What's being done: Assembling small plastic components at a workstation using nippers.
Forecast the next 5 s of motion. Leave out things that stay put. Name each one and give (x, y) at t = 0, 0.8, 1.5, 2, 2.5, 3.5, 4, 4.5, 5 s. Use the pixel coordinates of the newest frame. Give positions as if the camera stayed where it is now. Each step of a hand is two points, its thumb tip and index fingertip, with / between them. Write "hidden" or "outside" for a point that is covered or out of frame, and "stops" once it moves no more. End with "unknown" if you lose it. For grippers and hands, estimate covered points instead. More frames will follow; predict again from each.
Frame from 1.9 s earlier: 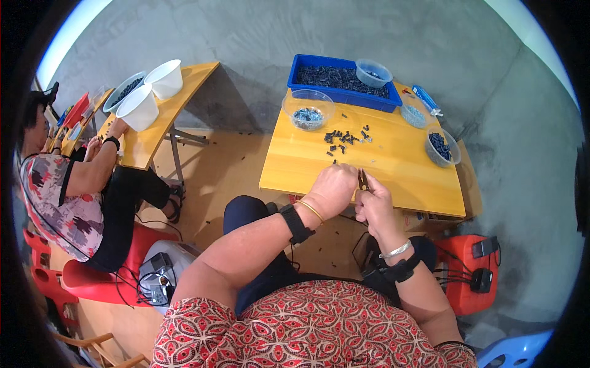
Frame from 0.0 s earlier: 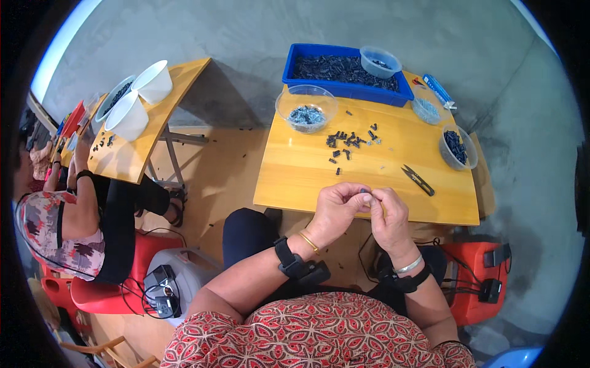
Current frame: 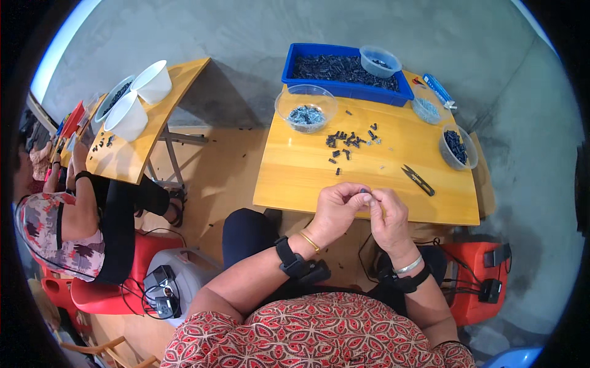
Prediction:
small black plastic assembly: (365, 191) hidden hidden (377, 194) (379, 194) (478, 148) hidden hidden hidden
left hand: (367, 196)/(369, 193) (360, 210)/(363, 209) (360, 188)/(363, 188) (370, 189)/(378, 195) (370, 189)/(378, 196) (377, 188)/(382, 191) (378, 206)/(382, 204) (375, 196)/(382, 195) (372, 199)/(375, 202)
right hand: (375, 199)/(374, 195) (371, 194)/(370, 196) (379, 188)/(379, 183) (381, 197)/(384, 188) (383, 202)/(386, 193) (480, 152)/(482, 149) (387, 138)/(388, 138) (380, 139)/(384, 138) (389, 193)/(388, 186)

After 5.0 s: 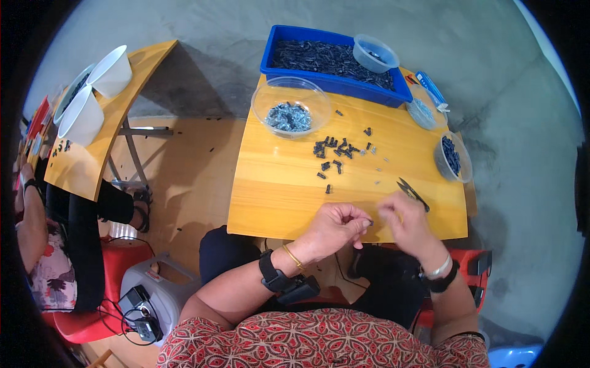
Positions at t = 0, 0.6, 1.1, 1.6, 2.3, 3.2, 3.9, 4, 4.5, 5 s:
small black plastic cap: (371, 223) (366, 212) (364, 204) (368, 207) (364, 203) (364, 247) (349, 197) (351, 197) (351, 201) (354, 210)
small black plastic tube: (328, 189) (328, 189) (328, 189) (328, 189) (328, 189) hidden (362, 203) (362, 201) (354, 204) (356, 213)
left hand: (367, 221)/(369, 222) (359, 211)/(366, 208) (355, 204)/(364, 201) (360, 207)/(365, 204) (354, 204)/(360, 201) (358, 243)/(363, 239) (341, 197)/(347, 193) (343, 197)/(349, 194) (343, 197)/(350, 195) (348, 204)/(353, 206)
right hand: (385, 213)/(385, 206) (387, 188)/(387, 184) (379, 211)/(382, 206) (377, 210)/(380, 210) (363, 223)/(374, 187) (337, 195)/(337, 186) (373, 198)/(367, 197) (374, 194)/(368, 195) (362, 199)/(360, 199) (361, 214)/(357, 201)

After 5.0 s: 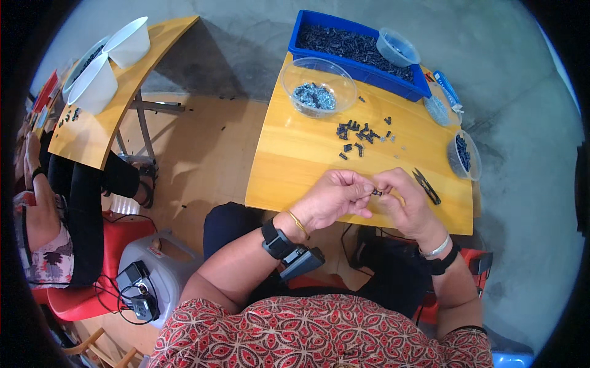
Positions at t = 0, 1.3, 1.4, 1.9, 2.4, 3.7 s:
small black plastic cap: (374, 191) (379, 203) (378, 203) hidden hidden (420, 227)
small black plastic tube: (379, 193) hidden hidden hidden hidden (429, 238)
left hand: (368, 186)/(372, 188) (377, 204)/(377, 202) (376, 205)/(377, 204) (366, 205)/(366, 207) (370, 207)/(368, 210) (411, 224)/(416, 225)
right hand: (382, 195)/(379, 182) (386, 215)/(386, 204) (394, 208)/(392, 198) (382, 178)/(373, 173) (384, 178)/(379, 181) (427, 241)/(436, 232)

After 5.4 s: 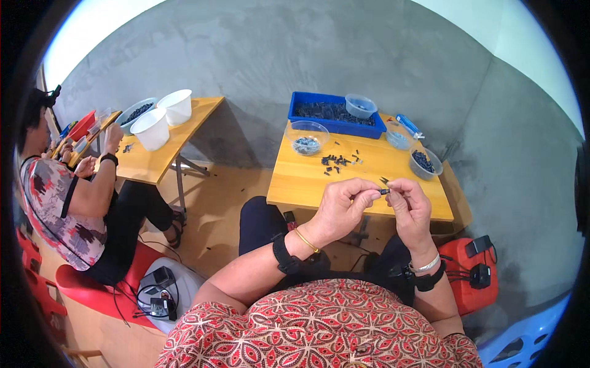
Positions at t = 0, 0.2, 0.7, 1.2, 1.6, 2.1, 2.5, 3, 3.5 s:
small black plastic cap: (382, 191) (379, 193) (370, 192) (363, 191) (359, 193) (357, 190) hidden hidden hidden
small black plastic tube: (386, 191) (383, 192) (373, 191) (366, 190) (362, 193) (361, 189) hidden hidden hidden
left hand: (375, 194)/(377, 191) (372, 196)/(374, 195) (363, 194)/(363, 194) (356, 191)/(361, 193) (353, 195)/(355, 195) (351, 192)/(352, 193) (342, 191)/(343, 196) (342, 193)/(343, 195) (338, 189)/(342, 189)
right hand: (391, 192)/(391, 187) (386, 194)/(386, 189) (375, 193)/(376, 187) (368, 192)/(367, 188) (363, 192)/(365, 191) (368, 188)/(366, 181) (432, 154)/(432, 152) (356, 162)/(353, 158) (347, 165)/(337, 156)

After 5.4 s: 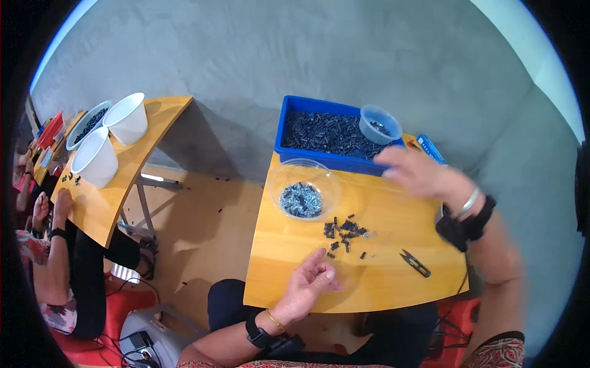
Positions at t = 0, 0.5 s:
right hand: (382, 179)/(374, 162) (390, 95)/(382, 93)

